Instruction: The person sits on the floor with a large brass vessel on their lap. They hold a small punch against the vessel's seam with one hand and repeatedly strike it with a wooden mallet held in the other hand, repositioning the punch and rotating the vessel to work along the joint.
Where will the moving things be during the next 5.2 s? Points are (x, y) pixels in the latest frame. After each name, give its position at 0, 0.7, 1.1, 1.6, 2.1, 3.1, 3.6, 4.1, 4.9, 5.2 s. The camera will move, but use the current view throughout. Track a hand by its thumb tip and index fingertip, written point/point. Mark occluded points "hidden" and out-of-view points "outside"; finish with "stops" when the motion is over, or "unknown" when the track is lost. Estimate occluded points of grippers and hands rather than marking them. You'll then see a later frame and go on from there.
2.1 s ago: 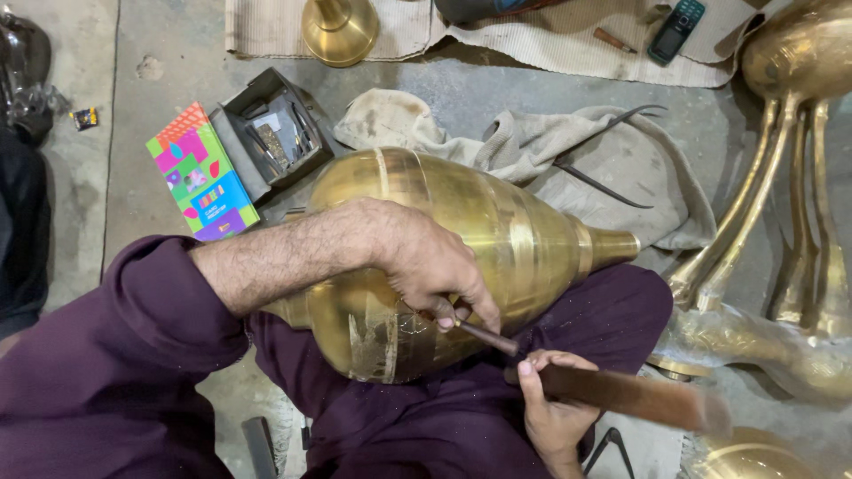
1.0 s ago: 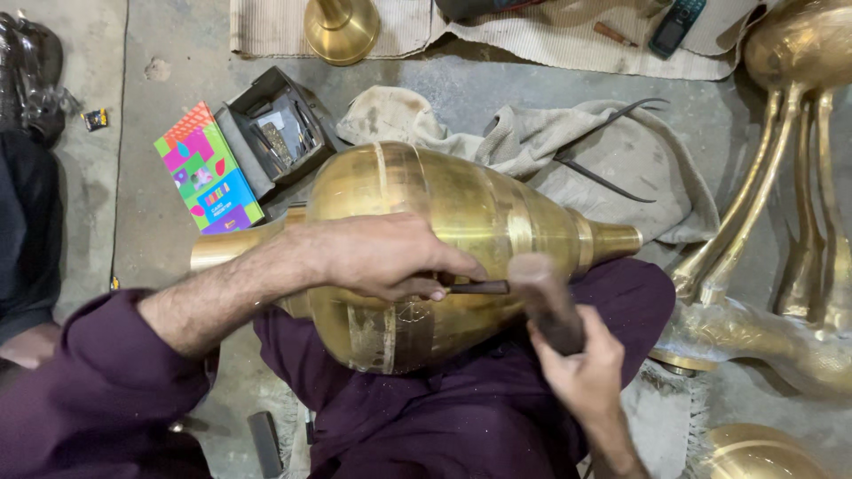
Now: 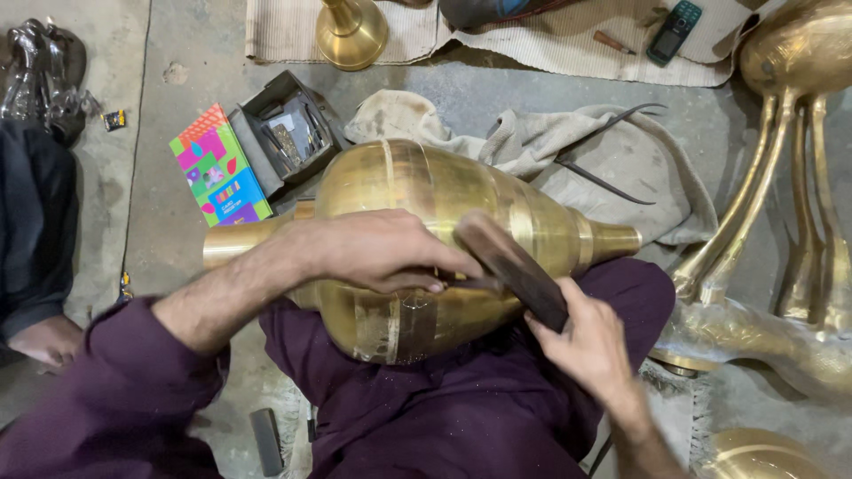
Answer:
small dark metal punch: (466, 282) (460, 270) (428, 242) (391, 249) (463, 273) (401, 251) (418, 249) (435, 246) (432, 248) (411, 263)
flat wooden mallet: (514, 271) (542, 282) (582, 194) (531, 200) (561, 259) (519, 179) (329, 316) (513, 225) (593, 164) (530, 211)
left hand: (441, 296)/(478, 277) (435, 288)/(470, 260) (417, 274)/(429, 227) (404, 277)/(393, 235) (438, 294)/(476, 264) (405, 277)/(396, 230) (396, 297)/(381, 279) (429, 279)/(437, 233) (423, 281)/(435, 237) (414, 286)/(408, 246)
right hand: (531, 311)/(549, 289) (545, 307)/(564, 290) (564, 258)/(579, 247) (570, 209)/(595, 197) (554, 299)/(568, 281) (557, 194)/(565, 168) (470, 219)/(475, 219) (561, 263)/(564, 235) (566, 241)/(580, 216) (584, 199)/(581, 191)

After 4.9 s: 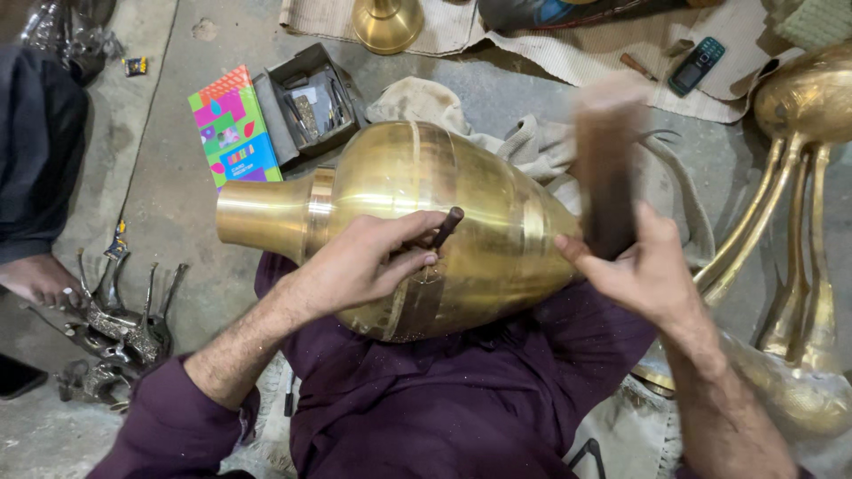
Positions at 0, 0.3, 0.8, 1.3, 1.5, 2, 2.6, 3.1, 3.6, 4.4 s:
small dark metal punch: (443, 232) (420, 244) (443, 240) (451, 247) (455, 247) (463, 251) (476, 285) (476, 307) (417, 244) (388, 266)
flat wooden mallet: (608, 173) (542, 209) (572, 176) (642, 217) (615, 216) (572, 245) (539, 307) (529, 310) (551, 229) (494, 222)
left hand: (430, 262)/(448, 221) (420, 267)/(419, 227) (433, 272)/(443, 227) (437, 276)/(455, 238) (436, 277)/(456, 240) (438, 277)/(469, 239) (441, 292)/(483, 281) (438, 286)/(489, 309) (415, 271)/(413, 230) (406, 277)/(397, 250)
right hand: (572, 244)/(588, 222) (596, 205)/(594, 196) (549, 236)/(568, 216) (570, 260)/(587, 229) (570, 251)/(588, 235) (562, 278)/(577, 254) (531, 306)/(546, 307) (527, 327)/(543, 311) (563, 273)/(576, 247) (568, 220)/(571, 193)

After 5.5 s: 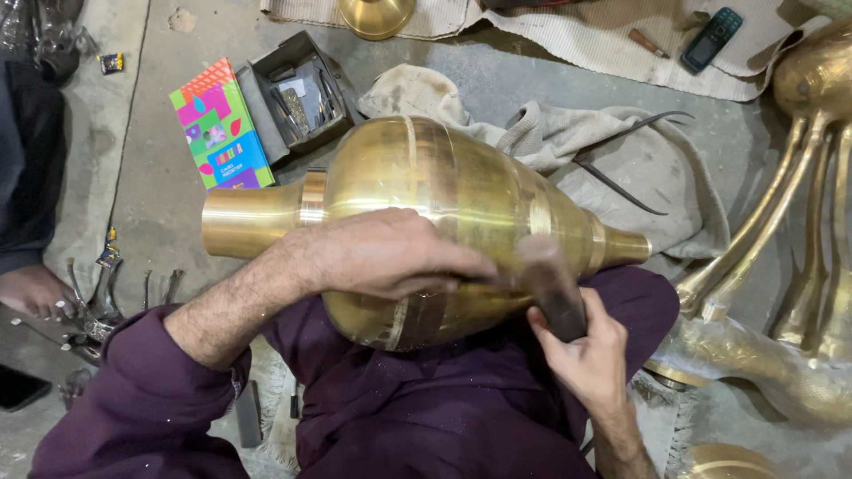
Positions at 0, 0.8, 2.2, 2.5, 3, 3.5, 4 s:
small dark metal punch: (477, 279) (467, 259) (490, 263) (489, 246) (452, 224) (387, 277) (388, 290)
flat wooden mallet: (552, 290) (606, 272) (638, 296) (579, 267) (552, 222) (469, 213) (433, 220)
left hand: (450, 297)/(493, 274) (445, 286)/(483, 254) (461, 281)/(505, 259) (463, 268)/(504, 238) (443, 256)/(459, 213) (412, 275)/(390, 267) (414, 272)/(404, 252)
right hand: (534, 314)/(557, 296) (574, 293)/(590, 273) (560, 304)/(573, 303) (559, 299)/(586, 275) (571, 270)/(585, 239) (553, 213)/(548, 179) (530, 190)/(533, 172)

